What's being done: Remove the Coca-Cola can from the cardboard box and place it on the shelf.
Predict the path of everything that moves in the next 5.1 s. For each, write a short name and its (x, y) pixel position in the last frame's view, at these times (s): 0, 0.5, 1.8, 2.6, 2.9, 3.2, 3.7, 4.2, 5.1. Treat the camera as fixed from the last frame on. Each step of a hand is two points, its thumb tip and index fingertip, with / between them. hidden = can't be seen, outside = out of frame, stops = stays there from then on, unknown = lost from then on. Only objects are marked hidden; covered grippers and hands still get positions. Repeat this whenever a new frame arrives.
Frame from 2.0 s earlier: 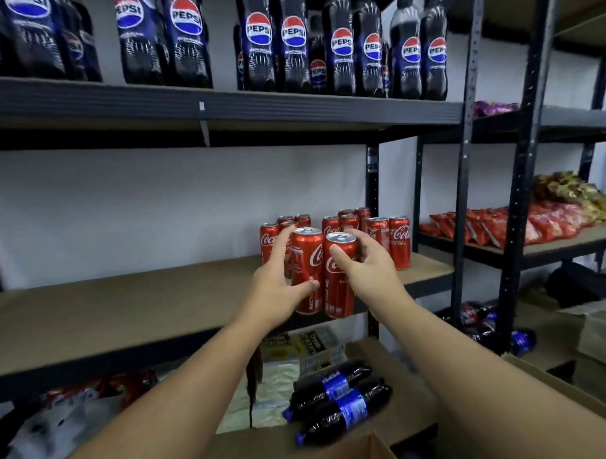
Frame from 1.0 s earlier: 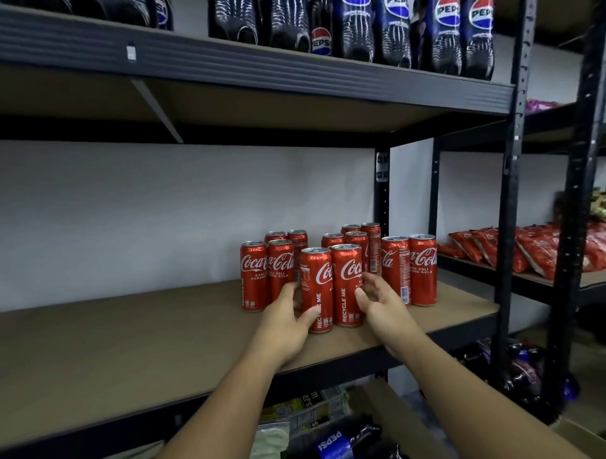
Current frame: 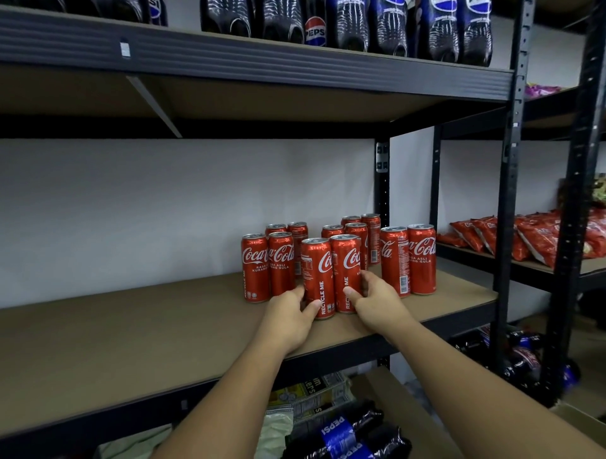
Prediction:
red Coca-Cola can: hidden hidden outside outside outside outside outside (142, 325) (172, 275)
red Coca-Cola can: hidden hidden outside outside outside outside outside (188, 316) (205, 270)
left hand: (321, 298)/(313, 281) (329, 317)/(303, 292) outside outside outside outside outside (165, 330)/(143, 279) (177, 279)/(168, 259)
right hand: (345, 286)/(354, 269) (346, 303)/(352, 291) outside outside outside outside outside/(203, 451) (176, 300)/(210, 257) (209, 286)/(217, 262)

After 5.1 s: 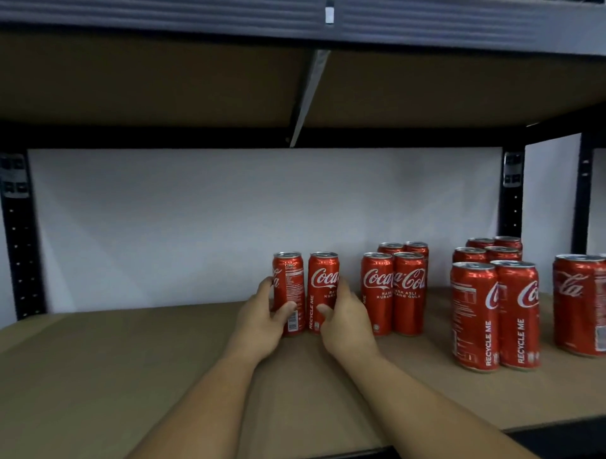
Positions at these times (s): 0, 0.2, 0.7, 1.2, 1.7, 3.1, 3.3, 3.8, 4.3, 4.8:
red Coca-Cola can: (289, 293) (293, 292) (299, 286) (299, 285) (299, 284) (298, 275) stops
red Coca-Cola can: (323, 292) (326, 289) (329, 284) (328, 282) stops
left hand: (294, 298)/(282, 275) (300, 302)/(289, 280) (300, 318)/(289, 280) (301, 326)/(291, 290) (308, 326)/(298, 293) (308, 358)/(296, 338) (318, 407)/(301, 373) outside outside outside
right hand: (325, 310)/(333, 283) (320, 302)/(335, 284) (325, 311)/(338, 289) (327, 313)/(338, 289) (327, 314)/(338, 290) (327, 368)/(338, 363) (370, 418)/(365, 395) outside unknown

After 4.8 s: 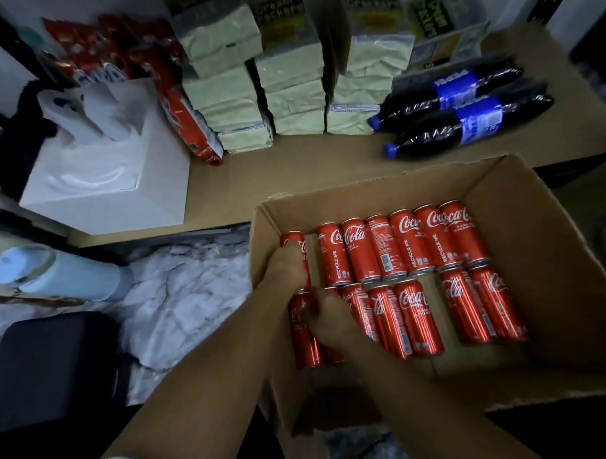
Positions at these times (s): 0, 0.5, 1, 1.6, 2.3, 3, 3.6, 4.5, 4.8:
red Coca-Cola can: (295, 258) (307, 261) (309, 257) (320, 255) hidden outside outside outside outside
red Coca-Cola can: (303, 331) (306, 334) (316, 334) (375, 272) hidden hidden outside outside outside
left hand: (302, 257)/(295, 248) (319, 262)/(298, 241) (320, 257)/(301, 237) (337, 275)/(318, 227) unknown
right hand: (303, 307)/(304, 296) (292, 313)/(318, 287) (299, 326)/(324, 300) (352, 282)/(390, 236) unknown

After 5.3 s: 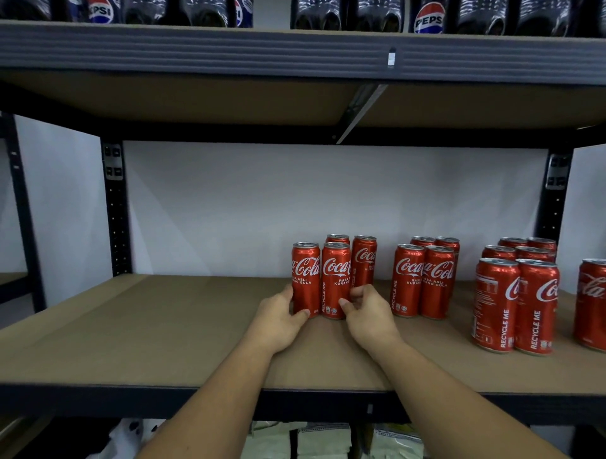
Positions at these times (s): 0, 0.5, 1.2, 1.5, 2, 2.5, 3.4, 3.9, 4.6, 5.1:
red Coca-Cola can: outside outside outside outside outside outside outside outside (401, 316) (397, 303)
red Coca-Cola can: outside outside outside outside outside outside outside outside (453, 325) (439, 307)
left hand: (310, 310)/(306, 283) (312, 328)/(294, 294) outside outside outside outside outside outside/(424, 451) (412, 325)/(379, 276) (404, 324)/(386, 291)
right hand: (343, 300)/(350, 292) (345, 323)/(353, 305) outside outside outside outside outside outside (436, 297)/(447, 257) (430, 308)/(446, 276)

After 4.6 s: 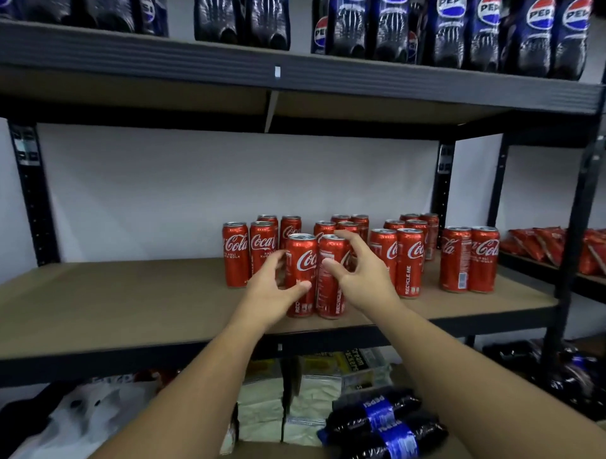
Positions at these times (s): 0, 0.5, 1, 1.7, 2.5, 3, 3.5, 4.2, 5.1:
left hand: (310, 281)/(288, 246) (311, 284)/(300, 260) (316, 286)/(294, 261) (315, 286)/(295, 268) (320, 374)/(311, 335) outside outside outside outside
right hand: (325, 258)/(335, 228) (329, 269)/(344, 244) (322, 279)/(344, 252) (319, 282)/(339, 258) (350, 364)/(342, 333) outside outside outside outside

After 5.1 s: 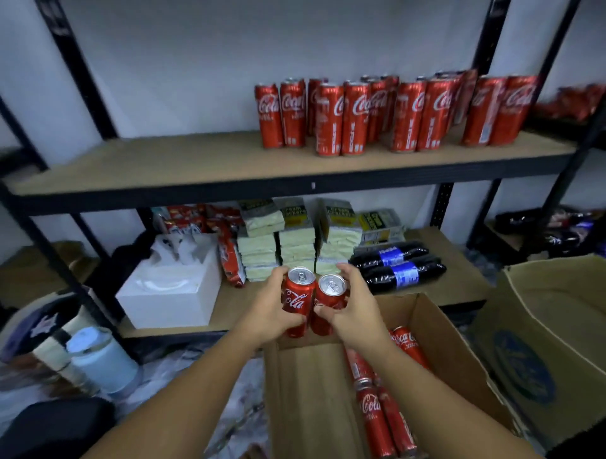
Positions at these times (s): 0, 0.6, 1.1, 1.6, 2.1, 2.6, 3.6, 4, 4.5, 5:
red Coca-Cola can: (297, 302) (236, 145) (207, 125) (209, 122) (214, 118) (214, 115) (215, 113) (215, 113) (215, 113) hidden
red Coca-Cola can: (328, 304) (274, 141) (234, 121) (231, 118) (235, 112) (236, 114) (237, 112) (237, 112) (237, 112) hidden
left hand: (306, 321)/(295, 275) (251, 164)/(225, 113) (214, 134)/(200, 100) (214, 129)/(203, 118) (221, 131)/(214, 122) (221, 142)/(219, 125) (223, 150)/(219, 143) (232, 169)/(227, 173) (304, 283)/(300, 256) (340, 363)/(334, 347)
right hand: (317, 312)/(334, 269) (263, 132)/(287, 86) (226, 108)/(244, 84) (228, 127)/(241, 121) (232, 137)/(239, 124) (228, 144)/(239, 123) (225, 152)/(237, 147) (248, 173)/(255, 162) (319, 293)/(322, 273) (360, 390)/(361, 375)

